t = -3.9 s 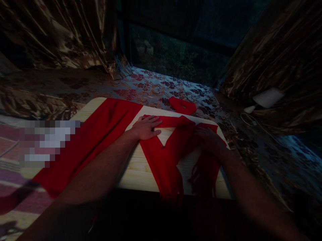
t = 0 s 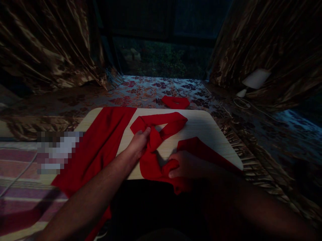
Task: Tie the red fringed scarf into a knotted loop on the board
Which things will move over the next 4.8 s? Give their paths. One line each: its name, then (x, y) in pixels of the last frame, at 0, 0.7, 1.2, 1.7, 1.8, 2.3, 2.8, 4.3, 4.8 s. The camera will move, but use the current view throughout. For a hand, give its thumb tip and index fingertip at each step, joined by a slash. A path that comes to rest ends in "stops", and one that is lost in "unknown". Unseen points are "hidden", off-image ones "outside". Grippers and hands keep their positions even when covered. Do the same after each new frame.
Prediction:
red fringed scarf: (158, 141) (159, 139) (165, 138) (168, 138) (169, 138) (176, 139) (169, 139) (170, 134) (171, 133)
left hand: (152, 127)/(154, 129) (145, 126)/(150, 124) (171, 164)/(172, 157) (168, 176)/(174, 147) (170, 175)/(172, 142) (169, 167)/(177, 144) (177, 174)/(181, 150) (156, 149)/(161, 146) (158, 145)/(152, 138)
right hand: (170, 174)/(172, 169) (184, 127)/(183, 128) (184, 133)/(183, 134) (201, 127)/(200, 127) (205, 123)/(204, 122) (224, 109)/(224, 106) (172, 121)/(172, 118) unknown

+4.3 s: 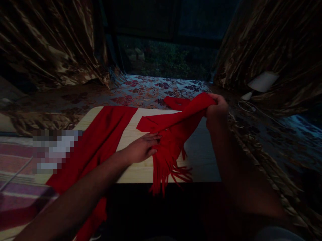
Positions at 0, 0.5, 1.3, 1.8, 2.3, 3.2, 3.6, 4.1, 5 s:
red fringed scarf: (170, 137) (171, 136) (167, 140) (173, 136) (160, 133) (158, 132) (162, 135) stops
left hand: (155, 152)/(161, 149) (157, 149)/(152, 141) (152, 138)/(152, 137) (164, 144)/(162, 133) (165, 142)/(163, 131) (160, 143)/(159, 133) (158, 141)/(158, 129) (159, 137)/(152, 122) (151, 130)/(156, 123)

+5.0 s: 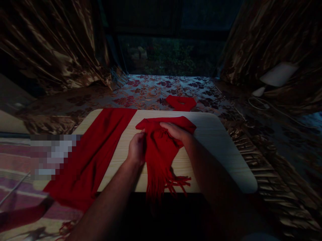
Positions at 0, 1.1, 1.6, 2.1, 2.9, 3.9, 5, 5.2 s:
red fringed scarf: (161, 142) (163, 141) (161, 141) (161, 143) (164, 144) (157, 145) (155, 151) (155, 151)
left hand: (148, 134)/(154, 126) (157, 146)/(160, 133) (158, 134)/(153, 135) (144, 134)/(143, 136) (157, 141)/(157, 140) (143, 149)/(147, 141) unknown

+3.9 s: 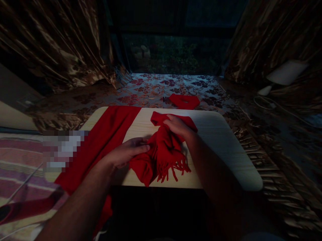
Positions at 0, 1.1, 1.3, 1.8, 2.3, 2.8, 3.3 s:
red fringed scarf: (162, 142) (160, 148) (160, 148) (164, 143) (168, 139) (172, 140) (167, 142)
right hand: (164, 121)/(161, 121) (158, 118)/(158, 127) (164, 119)/(162, 125) (169, 132)/(165, 130) (179, 123)/(177, 121) (180, 114)/(180, 119) (170, 150)/(170, 136)

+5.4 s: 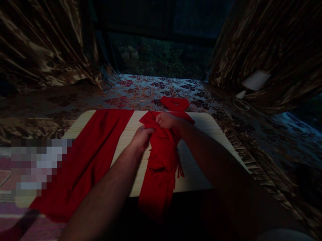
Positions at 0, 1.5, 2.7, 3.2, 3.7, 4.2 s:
left hand: (157, 132)/(156, 126) (160, 134)/(160, 130) (156, 129)/(155, 126) (157, 128)/(154, 124) (149, 125)/(138, 118) (163, 136)/(166, 128)
right hand: (163, 126)/(158, 127) (162, 125)/(163, 131) (155, 125)/(163, 131) (160, 128)/(161, 128) (153, 145)/(153, 134) (166, 154)/(170, 142)

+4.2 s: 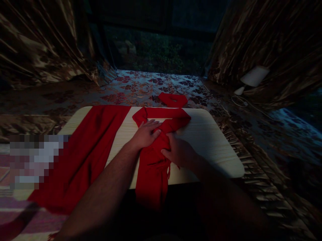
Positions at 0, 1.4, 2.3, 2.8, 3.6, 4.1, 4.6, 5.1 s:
red fringed scarf: (158, 143) (161, 151) (163, 143) (162, 141) (166, 138) (162, 139) (161, 138) (165, 139)
left hand: (160, 131)/(163, 124) (162, 133)/(161, 123) (162, 133)/(161, 123) (159, 130)/(161, 124) (159, 152)/(173, 146) (161, 169)/(165, 162) (171, 164)/(168, 148) (154, 146)/(157, 136)
right hand: (163, 149)/(166, 138) (175, 195)/(175, 194) (161, 159)/(168, 136) (157, 151)/(155, 141) (190, 173)/(181, 165) (192, 170)/(184, 163) (166, 189)/(168, 177) (177, 170)/(163, 157)

